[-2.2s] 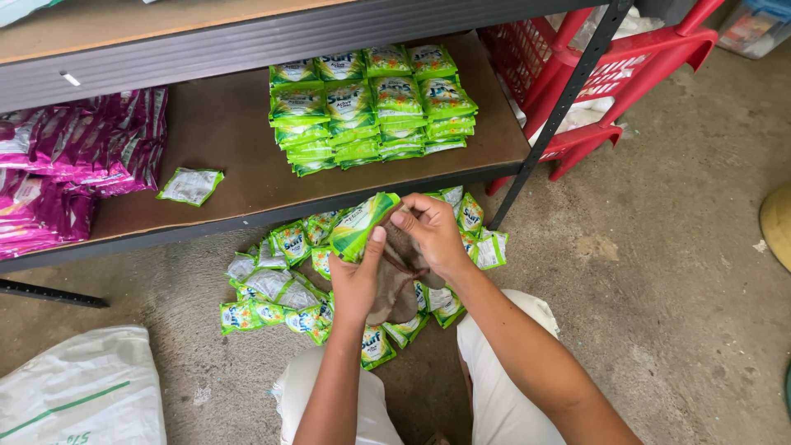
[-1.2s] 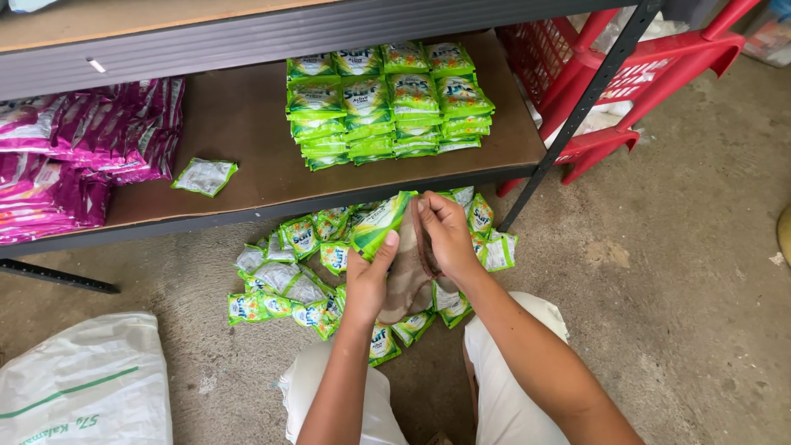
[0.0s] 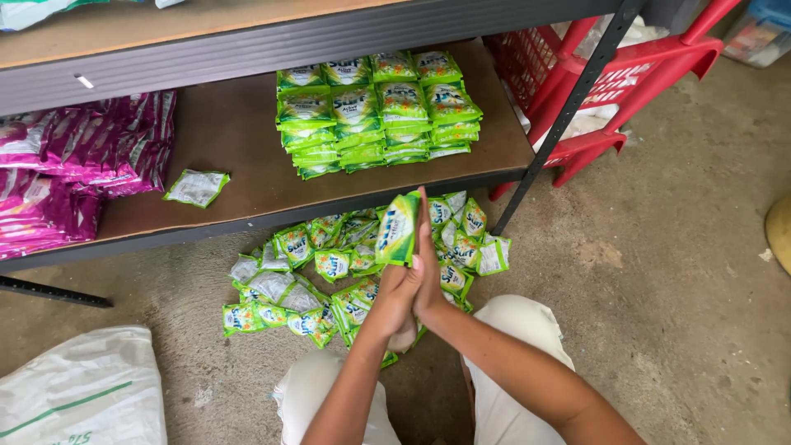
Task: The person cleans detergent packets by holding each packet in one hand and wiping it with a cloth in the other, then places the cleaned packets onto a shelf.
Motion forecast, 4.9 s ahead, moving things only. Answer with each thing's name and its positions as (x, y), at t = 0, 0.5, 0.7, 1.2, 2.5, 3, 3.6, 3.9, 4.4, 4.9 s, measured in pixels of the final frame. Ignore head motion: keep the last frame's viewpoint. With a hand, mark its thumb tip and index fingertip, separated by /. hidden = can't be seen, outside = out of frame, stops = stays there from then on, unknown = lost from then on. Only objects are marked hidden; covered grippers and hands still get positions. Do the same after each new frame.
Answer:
green Surf detergent packet: (399, 230) (410, 231) (387, 229) (354, 236) (403, 241) (397, 236) (397, 229) (408, 239) (393, 236) (396, 238)
brown cloth: (405, 324) (431, 310) (402, 288) (411, 289) (424, 268) (415, 285) (405, 274) (425, 276) (410, 288) (412, 277)
left hand: (420, 257)/(417, 221) (418, 253)/(428, 238) (375, 245)/(398, 227) (318, 236)/(347, 206) (400, 256)/(418, 233) (404, 255)/(413, 230) (385, 254)/(413, 236) (403, 261)/(422, 231) (399, 258)/(410, 227) (410, 260)/(413, 229)
right hand: (428, 224)/(422, 190) (451, 208)/(429, 194) (425, 219)/(406, 202) (404, 214)/(394, 240) (434, 207)/(430, 229) (419, 228)/(420, 251) (409, 241)/(414, 266) (442, 202)/(433, 215) (416, 232)/(415, 253) (423, 240)/(417, 252)

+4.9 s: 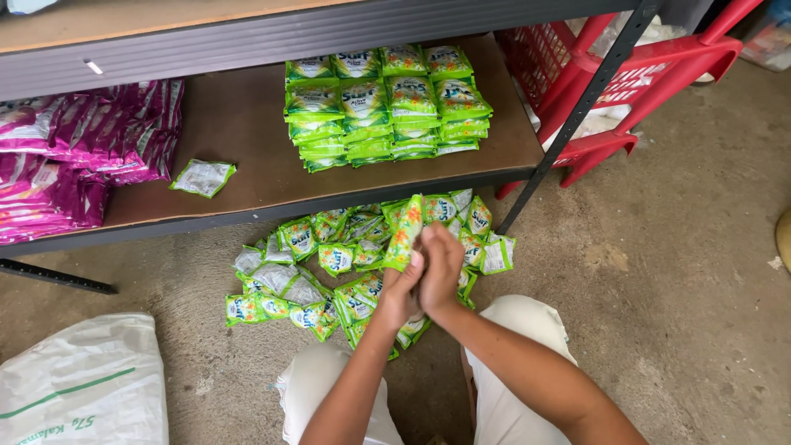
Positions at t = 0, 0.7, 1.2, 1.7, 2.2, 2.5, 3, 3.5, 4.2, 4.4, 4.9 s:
green Surf detergent packet: (404, 232) (418, 241) (413, 237) (402, 227) (407, 233) (408, 234) (407, 232) (424, 241) (425, 245) (407, 236) (402, 215)
brown cloth: (419, 272) (439, 247) (430, 267) (410, 274) (419, 266) (420, 273) (416, 277) (444, 263) (444, 261) (418, 258) (386, 264)
left hand: (418, 255)/(421, 224) (452, 270)/(439, 223) (422, 258)/(429, 224) (397, 250)/(420, 247) (410, 258)/(427, 234) (411, 257)/(427, 243) (414, 258)/(427, 233) (440, 270)/(440, 228) (430, 273)/(440, 235) (388, 253)/(422, 231) (360, 236)/(406, 218)
right hand: (431, 235)/(425, 247) (450, 212)/(440, 219) (444, 205)/(445, 228) (417, 246)/(421, 269) (432, 237)/(430, 259) (429, 235)/(430, 258) (431, 241)/(429, 260) (459, 204)/(452, 215) (465, 195)/(457, 212) (430, 237)/(427, 248) (383, 268)/(379, 245)

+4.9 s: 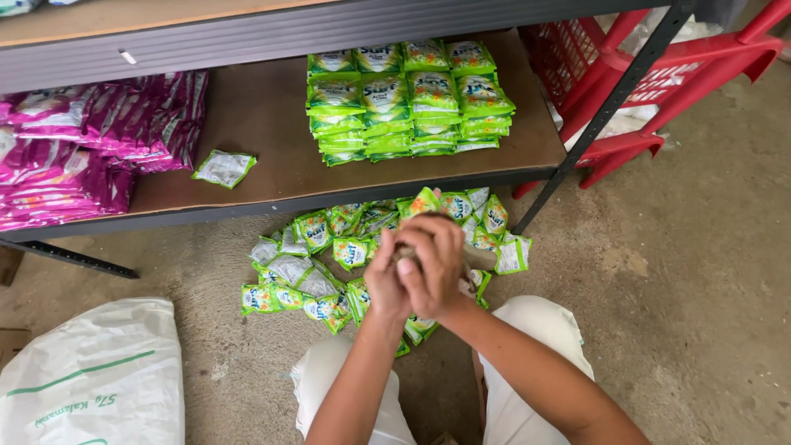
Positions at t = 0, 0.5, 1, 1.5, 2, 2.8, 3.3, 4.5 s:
green Surf detergent packet: (423, 208) (430, 235) (374, 218) (435, 243) (406, 225) (411, 220) (435, 243) (442, 235)
brown cloth: (407, 256) (453, 265) (447, 259) (464, 249) (458, 224) (427, 255) (473, 223) (476, 218)
left hand: (380, 228)/(426, 211) (399, 234)/(439, 216) (309, 209)/(366, 173) (398, 223)/(442, 219) (440, 250)/(437, 272) (404, 251)/(434, 231) (482, 282)/(463, 261) (453, 268)/(442, 296)
right hand: (404, 260)/(400, 236) (479, 181)/(448, 185) (405, 224)/(411, 221) (447, 196)/(453, 204) (462, 198)/(487, 175) (420, 253)/(424, 245) (482, 199)/(474, 203) (489, 185)/(481, 187)

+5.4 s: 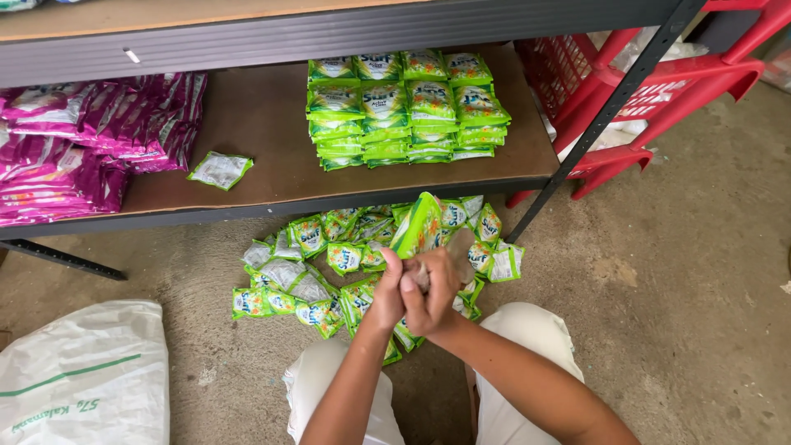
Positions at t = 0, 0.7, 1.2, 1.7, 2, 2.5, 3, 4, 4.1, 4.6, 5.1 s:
green Surf detergent packet: (418, 225) (394, 221) (406, 241) (393, 235) (419, 238) (391, 229) (377, 222) (375, 229) (379, 227) (399, 230) (394, 235)
brown cloth: (442, 260) (429, 269) (439, 276) (439, 265) (450, 249) (466, 261) (394, 297) (396, 294) (398, 294) (395, 288) (409, 290)
left hand: (384, 254)/(436, 240) (342, 246)/(403, 221) (328, 233)/(411, 203) (374, 224)/(393, 192) (423, 240)/(434, 231) (344, 218)/(404, 190) (318, 218)/(378, 184) (315, 219)/(378, 184) (321, 217)/(382, 183) (369, 233)/(411, 195) (363, 228)/(409, 193)
right hand: (409, 278)/(414, 265) (402, 276)/(403, 228) (447, 192)/(424, 189) (417, 219)/(420, 210) (439, 204)/(450, 199) (400, 259)/(398, 223) (379, 266)/(374, 256) (390, 257)/(393, 251) (390, 255)/(395, 248) (386, 270)/(391, 264) (414, 229)/(421, 225)

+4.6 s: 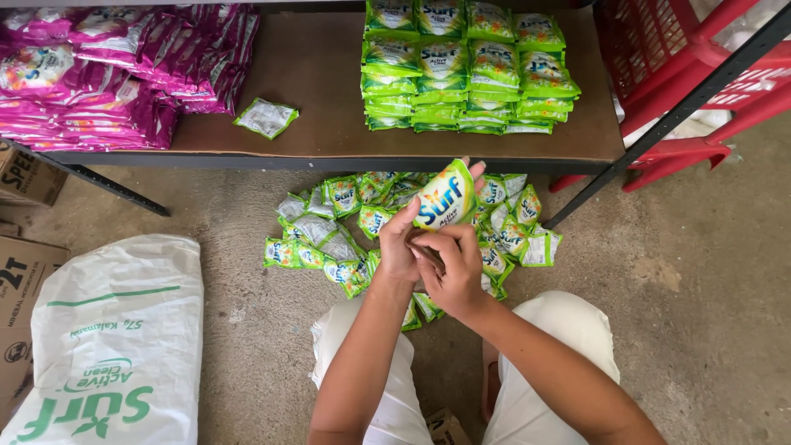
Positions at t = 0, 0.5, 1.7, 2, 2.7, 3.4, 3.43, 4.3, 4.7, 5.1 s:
green Surf detergent packet: (445, 199) (439, 204) (465, 217) (483, 228) (420, 190) (393, 195) (391, 196) (462, 183) (464, 212) (463, 208)
brown cloth: (431, 260) (445, 264) (479, 246) (504, 234) (443, 237) (442, 251) (443, 250) (494, 254) (486, 259) (453, 282)
left hand: (415, 198)/(462, 162) (409, 192)/(460, 159) (476, 224)/(494, 220) (530, 266)/(510, 197) (430, 189)/(447, 169) (336, 192)/(397, 143) (334, 190)/(397, 145) (422, 204)/(468, 196) (478, 240)/(484, 252) (483, 239)/(494, 211)
right hand: (423, 240)/(430, 234) (460, 200)/(467, 196) (505, 234)/(476, 187) (558, 174)/(525, 145) (436, 212)/(466, 149) (428, 215)/(427, 185) (427, 219)/(426, 190) (453, 233)/(462, 187) (521, 170)/(509, 137) (495, 212)/(500, 168)

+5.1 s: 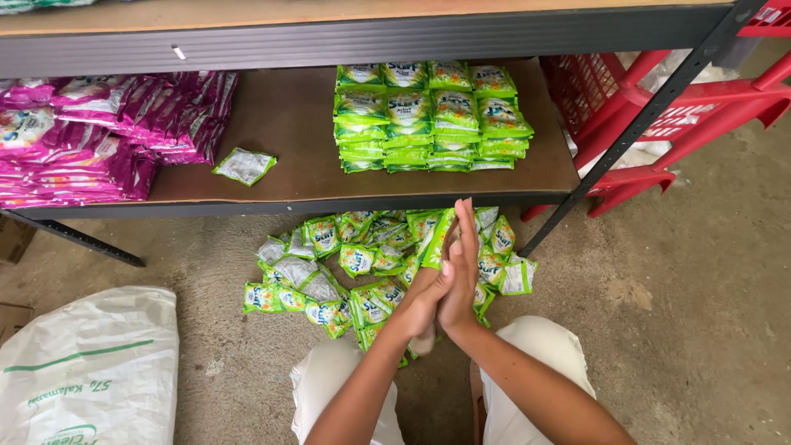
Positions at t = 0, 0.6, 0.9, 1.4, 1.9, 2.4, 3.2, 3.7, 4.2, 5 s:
green Surf detergent packet: (435, 239) (445, 243) (445, 244) (445, 242) (436, 240) (427, 238) (399, 234) (402, 233) (400, 238) (420, 244)
brown cloth: (430, 309) (456, 305) (448, 257) (432, 317) (436, 265) (446, 297) (426, 288) (432, 290) (427, 290) (435, 293)
left hand: (453, 266)/(464, 240) (468, 274)/(467, 243) (456, 272)/(468, 247) (455, 267)/(461, 227) (418, 245)/(454, 232) (356, 229)/(435, 214) (405, 239)/(414, 208) (411, 266)/(417, 206) (399, 270)/(415, 203) (423, 250)/(438, 240)
right hand: (462, 241)/(465, 201) (474, 222)/(472, 192) (465, 223)/(466, 191) (471, 245)/(475, 208) (442, 250)/(440, 192) (471, 204)/(449, 210) (436, 228)/(429, 235) (430, 237)/(431, 231) (428, 239)/(429, 232) (454, 220)/(444, 230)

